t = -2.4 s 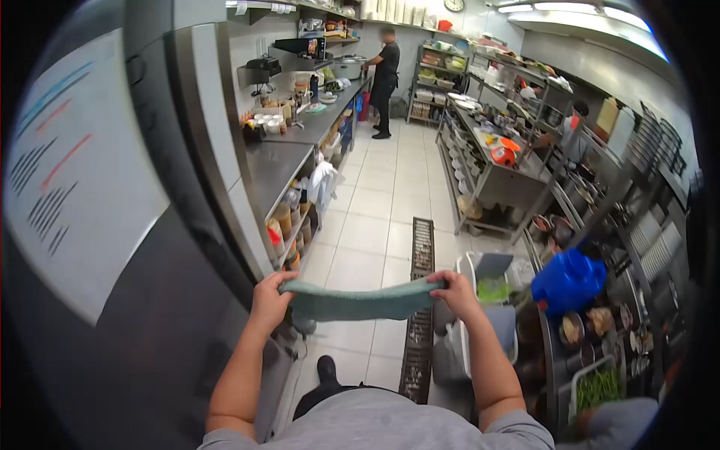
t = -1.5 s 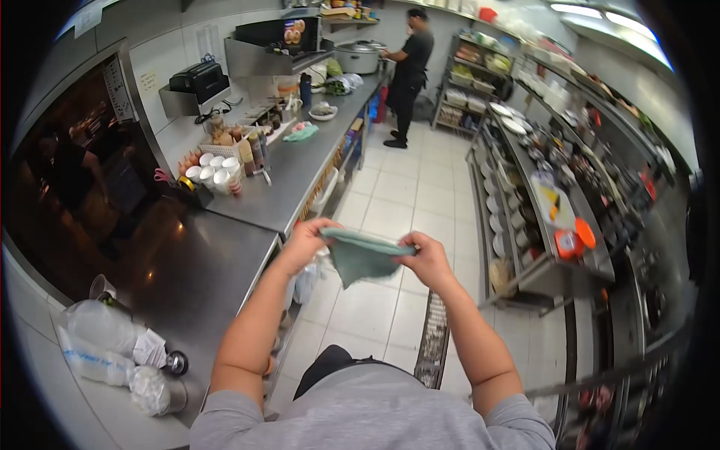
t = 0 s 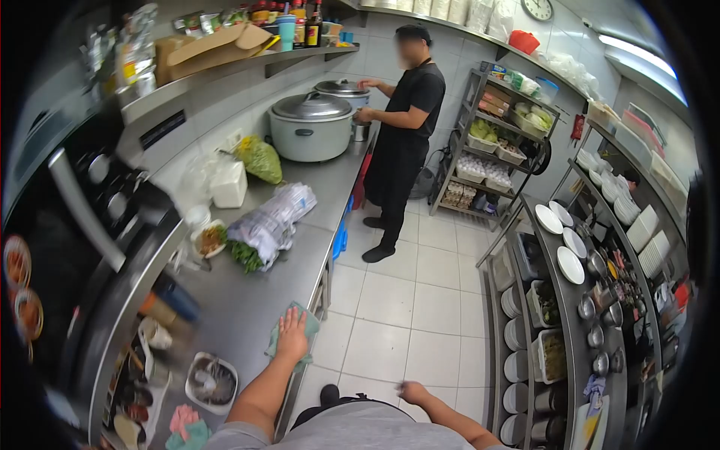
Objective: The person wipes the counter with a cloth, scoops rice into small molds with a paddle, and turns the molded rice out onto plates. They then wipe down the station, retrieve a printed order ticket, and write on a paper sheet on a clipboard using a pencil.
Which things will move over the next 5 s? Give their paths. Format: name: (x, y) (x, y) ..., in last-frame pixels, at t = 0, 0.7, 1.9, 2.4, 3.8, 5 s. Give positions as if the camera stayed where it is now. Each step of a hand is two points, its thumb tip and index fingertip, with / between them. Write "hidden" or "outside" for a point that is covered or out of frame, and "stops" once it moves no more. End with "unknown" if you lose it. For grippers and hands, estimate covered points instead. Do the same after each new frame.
green cloth: (292, 334) (332, 195) (336, 164) (336, 164) (336, 164) (326, 166)
large steel rice cooker lid: (311, 107) (311, 107) (311, 107) (314, 110) (335, 83) (329, 98)
small metal rice mold: hidden hidden (361, 155) (334, 126) (341, 95) (324, 201)
left hand: (302, 335)/(303, 313) (346, 197)/(334, 188) (363, 147)/(363, 152) (321, 120)/(323, 124) (345, 95)/(337, 97) (333, 166)/(325, 163)
right hand: (396, 393)/(397, 389) (434, 246)/(438, 247) (362, 104)/(358, 101) (316, 94)/(310, 89) (335, 66)/(332, 63) (331, 75)/(328, 72)

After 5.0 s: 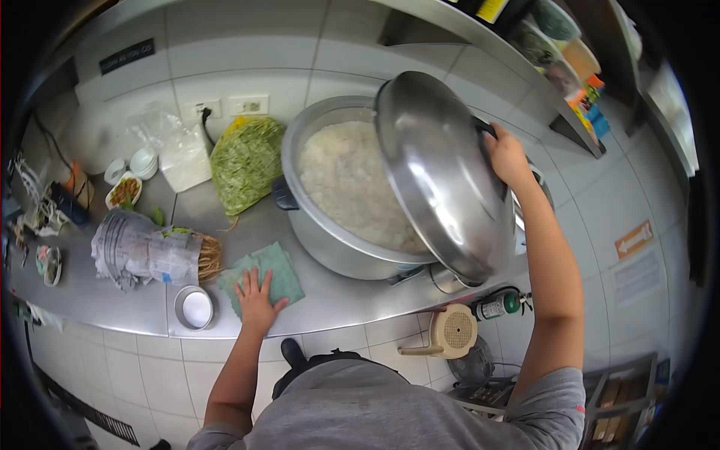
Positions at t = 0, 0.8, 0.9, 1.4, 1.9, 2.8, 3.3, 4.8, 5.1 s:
green cloth: (262, 281) (554, 343) (574, 361) (558, 344) (560, 338) (314, 339) (478, 299) (474, 277) (444, 233)
large steel rice cooker lid: (444, 178) (541, 385) (543, 383) (541, 383) (541, 382) (567, 271) (512, 162) (505, 164) (505, 164)
small metal rice mold: (458, 264) (458, 264) (458, 264) (458, 264) (458, 264) (458, 264) (458, 264) (463, 275) (449, 289)
small steel pot: (450, 277) (450, 277) (450, 277) (450, 277) (450, 277) (450, 277) (450, 277) (454, 281) (439, 302)
white plastic rice paddle: (465, 256) (465, 256) (465, 256) (465, 256) (465, 256) (465, 256) (465, 256) (451, 278) (432, 291)
left hand: (275, 291)/(267, 275) (563, 352)/(565, 323) (581, 373)/(584, 348) (565, 354)/(579, 334) (557, 342)/(580, 327) (317, 337)/(323, 325) (497, 311)/(490, 291) (447, 301)/(432, 287) (436, 325)/(419, 311)
right hand: (487, 134)/(492, 123) (548, 391)/(547, 381) (548, 393)/(547, 383) (547, 391)/(545, 382) (550, 380)/(548, 372) (600, 277)/(602, 278) (519, 139)/(526, 133) (460, 287)/(465, 266) (435, 228)/(440, 212)

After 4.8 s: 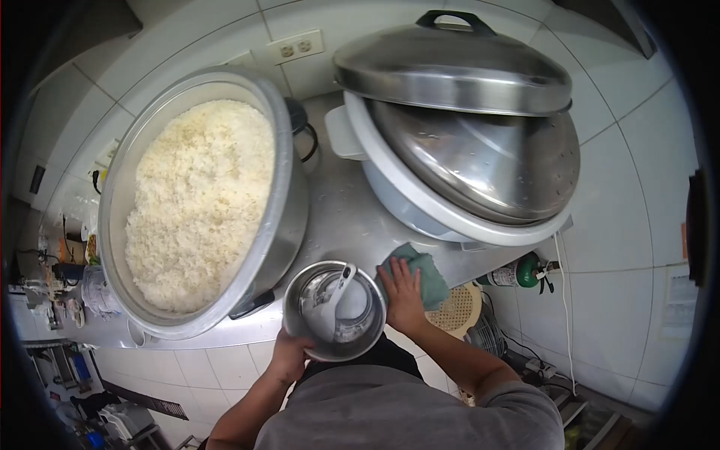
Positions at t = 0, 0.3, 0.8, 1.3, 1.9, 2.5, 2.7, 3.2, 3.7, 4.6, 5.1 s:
green cloth: (414, 278) (350, 213) (333, 122) (414, 282) (341, 262) (355, 301) stops
small metal rice mold: (136, 332) (136, 332) (136, 332) (136, 332) (136, 332) (136, 332) (136, 332) (137, 331) (99, 322) (85, 230) (95, 226)
small metal rice mold: (347, 303) (301, 337) (278, 359) (259, 370) (294, 351) (356, 255) (346, 261) stops
small steel pot: (334, 310) (289, 347) (269, 366) (250, 388) (281, 371) (349, 267) (338, 269) (269, 315) stops
white plastic rice paddle: (331, 305) (275, 333) (267, 357) (248, 386) (271, 365) (347, 264) (345, 270) (387, 259) (145, 185) (155, 272) (182, 241)
left hand: (311, 344)/(306, 314) (275, 381)/(269, 354) (267, 400)/(255, 375) (243, 410)/(235, 387) (266, 398)/(254, 367) (338, 297)/(321, 265) (333, 287)/(310, 267) (132, 336)/(133, 342) (100, 337)/(101, 324) (82, 255)/(84, 242) (88, 247)/(91, 233)
right hand: (379, 300)/(386, 268) (324, 213)/(332, 185) (311, 138)/(320, 124) (389, 308)/(393, 284) (327, 280)/(343, 244) (409, 278)/(415, 253) (367, 271)/(353, 251) (404, 267)/(400, 260) (141, 193)/(132, 180) (156, 278)/(155, 266) (181, 245)/(186, 246)

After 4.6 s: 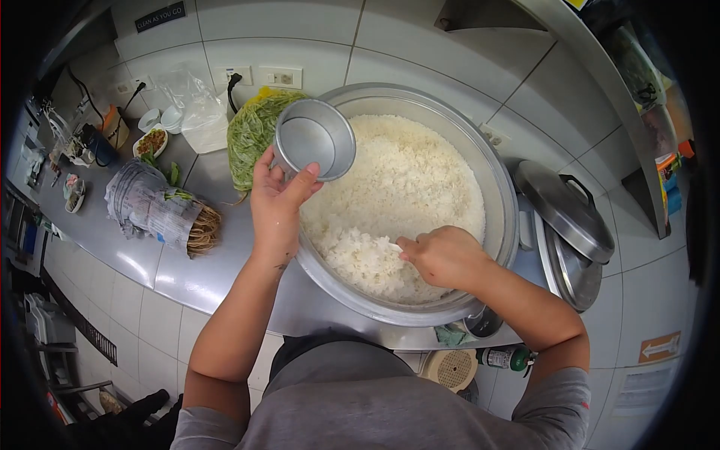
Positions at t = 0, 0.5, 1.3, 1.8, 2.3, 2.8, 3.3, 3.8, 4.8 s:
small metal rice mold: (315, 141) (330, 150) (373, 170) (377, 166) (393, 190) (399, 191) (401, 203) (399, 185) (392, 177)
white plastic rice paddle: (388, 250) (419, 236) (412, 243) (412, 272) (457, 158) (440, 152) (421, 190) (457, 170) (409, 180)
left hand: (311, 165)/(280, 147) (328, 165)/(296, 145) (348, 183)/(371, 166) (354, 184)/(372, 165) (384, 196)/(387, 186) (395, 189)/(398, 187) (391, 205)/(396, 195) (387, 201)/(391, 179) (382, 200)/(380, 172)
right hand: (415, 259)/(410, 247) (443, 245)/(433, 245) (444, 256)/(443, 248) (428, 272)/(433, 270) (485, 188)/(482, 173) (479, 201)/(467, 163) (453, 224)/(438, 195) (459, 215)/(459, 181) (441, 216)/(422, 189)

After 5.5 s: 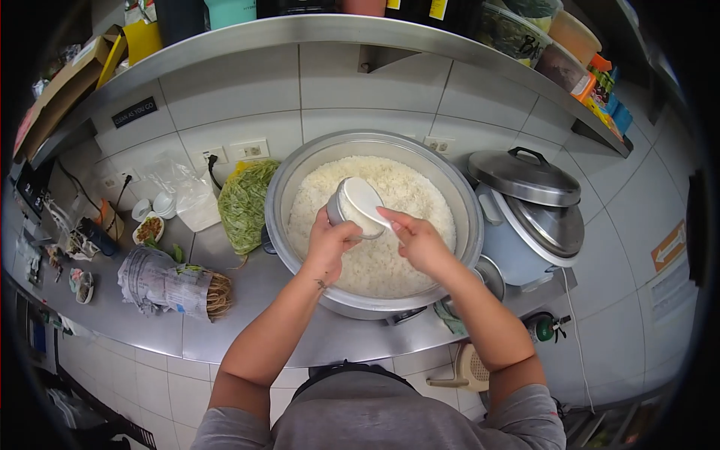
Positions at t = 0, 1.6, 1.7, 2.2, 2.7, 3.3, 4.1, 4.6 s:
small metal rice mold: (469, 289) (469, 289) (469, 289) (469, 289) (469, 289) (470, 286) (535, 272) (507, 262)
white plastic rice paddle: (368, 201) hidden hidden hidden (473, 348) (563, 339) (561, 316) (560, 299)

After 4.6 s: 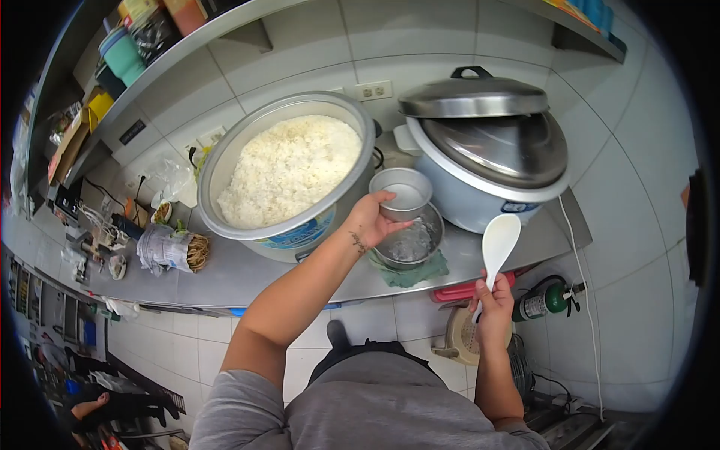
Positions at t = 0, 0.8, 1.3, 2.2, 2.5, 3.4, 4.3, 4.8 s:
small metal rice mold: (401, 192) (182, 165) (178, 170) (189, 168) (224, 156) (188, 167) (223, 161) (216, 163)
white plastic rice paddle: (498, 246) (300, 133) (265, 192) (283, 205) (240, 139) (250, 201) (243, 156) (237, 126)
left hand: (391, 193)/(397, 193) (192, 172)/(188, 170) (189, 172)/(184, 171) (198, 168)/(193, 169) (217, 157)/(234, 159) (178, 178)/(196, 160) (209, 153)/(233, 152) (199, 160)/(226, 152)
right hand: (479, 279)/(480, 272) (285, 157)/(291, 158) (278, 191)/(284, 189) (288, 196)/(297, 198) (260, 143)/(256, 132) (261, 201)/(267, 198) (261, 161)/(253, 145) (258, 139)/(244, 127)

